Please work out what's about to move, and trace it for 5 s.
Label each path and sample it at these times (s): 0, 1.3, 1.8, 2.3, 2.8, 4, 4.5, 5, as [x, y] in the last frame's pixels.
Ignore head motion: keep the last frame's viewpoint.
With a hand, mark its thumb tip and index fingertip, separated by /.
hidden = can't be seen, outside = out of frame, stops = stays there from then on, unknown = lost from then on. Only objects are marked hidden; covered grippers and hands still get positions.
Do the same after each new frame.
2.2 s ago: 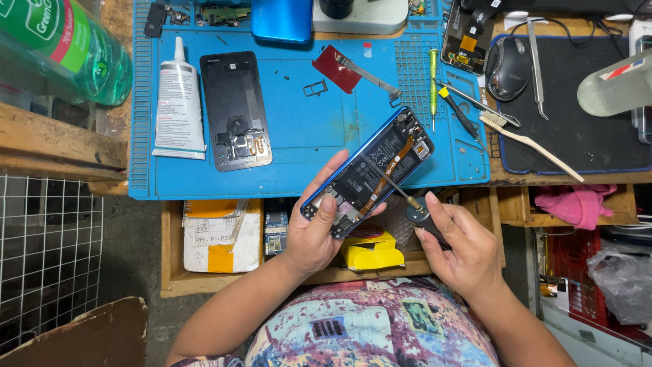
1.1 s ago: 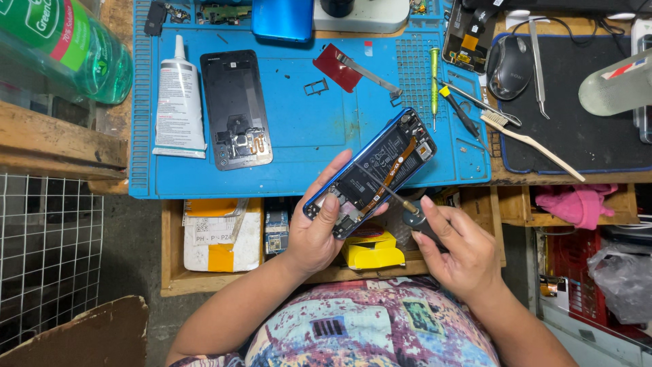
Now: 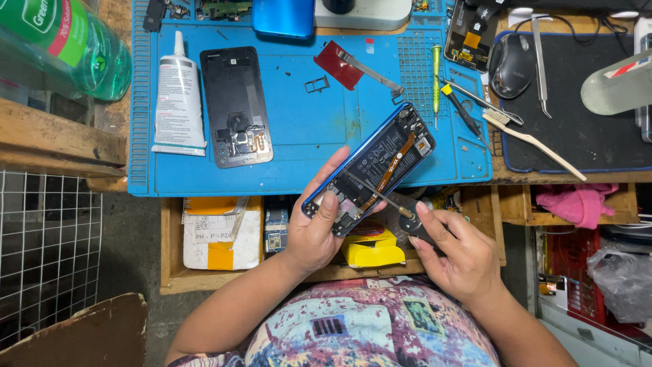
opened blue smartphone with exposed battery: [369, 168] [370, 169] [366, 167] [347, 156] [344, 138] [338, 141] stops
black rotary tool with long metal tip: [411, 221] [416, 217] [442, 217] [461, 215] [434, 224] [402, 256] [441, 236] [439, 215]
left hand: [331, 195]/[347, 150] [332, 196]/[347, 151] [328, 193]/[342, 148] [316, 162]/[317, 139] [313, 137]/[295, 96] [332, 185]/[345, 191] [280, 165]/[283, 158] [330, 184]/[301, 106]
right hand: [413, 240]/[418, 204] [417, 235]/[425, 200] [438, 232]/[455, 193] [479, 229]/[459, 184] [453, 236]/[428, 197] [425, 268]/[390, 231] [460, 256]/[438, 208] [439, 232]/[448, 192]

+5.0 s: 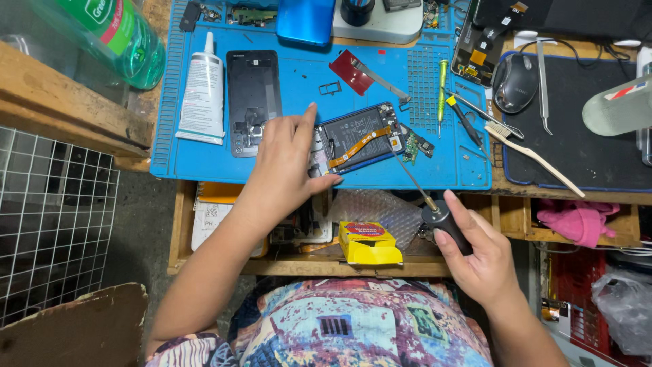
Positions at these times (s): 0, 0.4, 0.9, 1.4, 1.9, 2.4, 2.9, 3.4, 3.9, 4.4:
opened blue smartphone with exposed battery: [347, 142] [352, 139] [355, 136] [355, 134] [357, 133] stops
black rotary tool with long metal tip: [438, 217] [416, 203] [398, 197] [395, 196] [400, 194] [405, 194] [406, 194] [407, 193] stops
left hand: [335, 182]/[312, 106] [338, 184]/[328, 119] [339, 185]/[331, 118] [340, 185]/[340, 122] [339, 186]/[342, 122] stops
right hand: [438, 234]/[447, 196] [418, 220]/[420, 186] [402, 215]/[401, 182] [398, 214]/[399, 180] [402, 212]/[404, 177] [406, 212]/[409, 176] [407, 212]/[411, 175] [409, 212]/[412, 175] stops

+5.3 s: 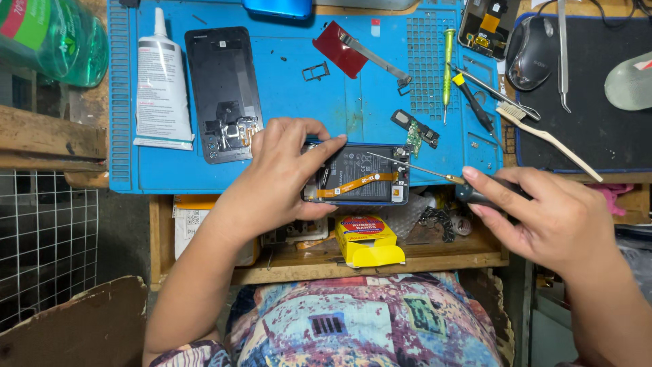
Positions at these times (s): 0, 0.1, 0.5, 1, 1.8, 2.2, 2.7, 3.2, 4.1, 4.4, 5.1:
black rotary tool with long metal tip: [469, 190] [467, 184] [464, 177] [463, 175] [464, 171] [461, 169] [459, 169] [460, 168] [456, 169] [453, 169] [502, 193]
left hand: [328, 213]/[343, 137] [327, 214]/[343, 138] [326, 214]/[351, 146] [324, 215]/[359, 153] [322, 205]/[360, 146] [323, 206]/[359, 146] [326, 204]/[359, 149] stops
right hand: [478, 205]/[469, 172] [476, 200]/[463, 167] [476, 191]/[456, 159] [472, 191]/[454, 159] [473, 188]/[454, 152] [473, 188]/[453, 151] [472, 187]/[450, 150] [472, 187]/[450, 150] [467, 188]/[446, 152] [463, 189]/[442, 152] [509, 213]/[512, 169]

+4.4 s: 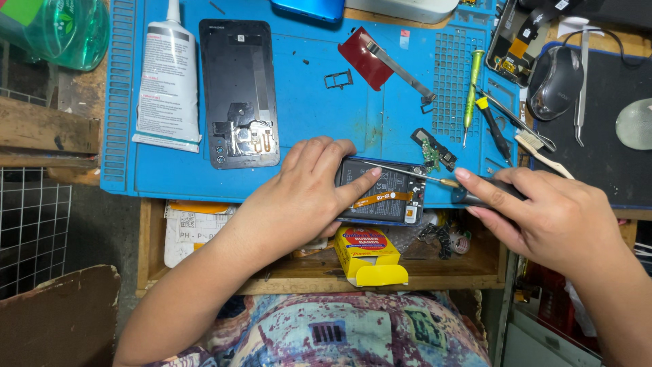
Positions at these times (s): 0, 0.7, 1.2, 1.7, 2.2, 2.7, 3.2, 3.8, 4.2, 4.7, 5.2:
opened blue smartphone with exposed battery: [359, 189] [364, 189] [358, 193] [348, 197] [357, 194] [360, 194] [363, 194] [363, 190] [371, 190] [373, 183] [368, 183]
black rotary tool with long metal tip: [467, 192] [513, 221] [498, 237] [473, 250] [438, 256] [438, 263] [443, 257] [466, 245] [477, 235] [472, 241] [434, 248]
left hand: [332, 219]/[379, 169] [334, 227]/[382, 166] [311, 248]/[324, 120] [317, 248]/[334, 136] [323, 231]/[353, 145] [323, 226]/[360, 150] [320, 219]/[366, 155] [323, 215]/[362, 146] [329, 219]/[360, 137] [341, 223]/[330, 111] [345, 212]/[341, 163]
right hand: [474, 213]/[458, 174] [516, 240]/[527, 199] [501, 256]/[510, 217] [482, 267]/[481, 232] [444, 273]/[436, 237] [445, 281]/[436, 246] [447, 274]/[438, 241] [476, 261]/[478, 229] [476, 249]/[492, 211] [470, 258]/[486, 221] [438, 266]/[447, 227]

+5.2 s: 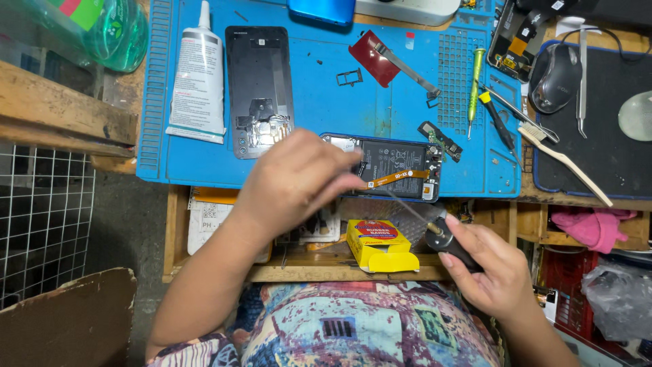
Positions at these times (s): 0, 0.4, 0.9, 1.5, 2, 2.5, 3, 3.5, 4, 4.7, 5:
opened blue smartphone with exposed battery: [379, 167] [372, 167] [354, 167] [354, 163] [353, 162] [354, 162] [355, 162] [354, 163] [356, 164] [351, 155] [350, 154]
black rotary tool with long metal tip: [441, 236] [445, 225] [400, 232] [394, 235] [394, 235] [396, 232] [396, 232] [396, 239] [446, 229] [408, 230] [407, 228]
left hand: [357, 195]/[355, 148] [343, 207]/[338, 117] [359, 236]/[287, 164] [353, 232]/[326, 182] [355, 228]/[324, 179] [353, 228]/[325, 179] [354, 227]/[326, 178] [354, 228]/[329, 178] [356, 235]/[299, 167] [341, 221]/[293, 155] [343, 221]/[296, 157]
right hand: [446, 254]/[453, 215] [446, 244]/[458, 203] [408, 251]/[399, 214] [402, 257]/[391, 219] [404, 256]/[392, 215] [405, 256]/[395, 213] [405, 255]/[396, 213] [406, 258]/[397, 216] [452, 251]/[459, 207] [414, 254]/[404, 213] [412, 253]/[398, 211]

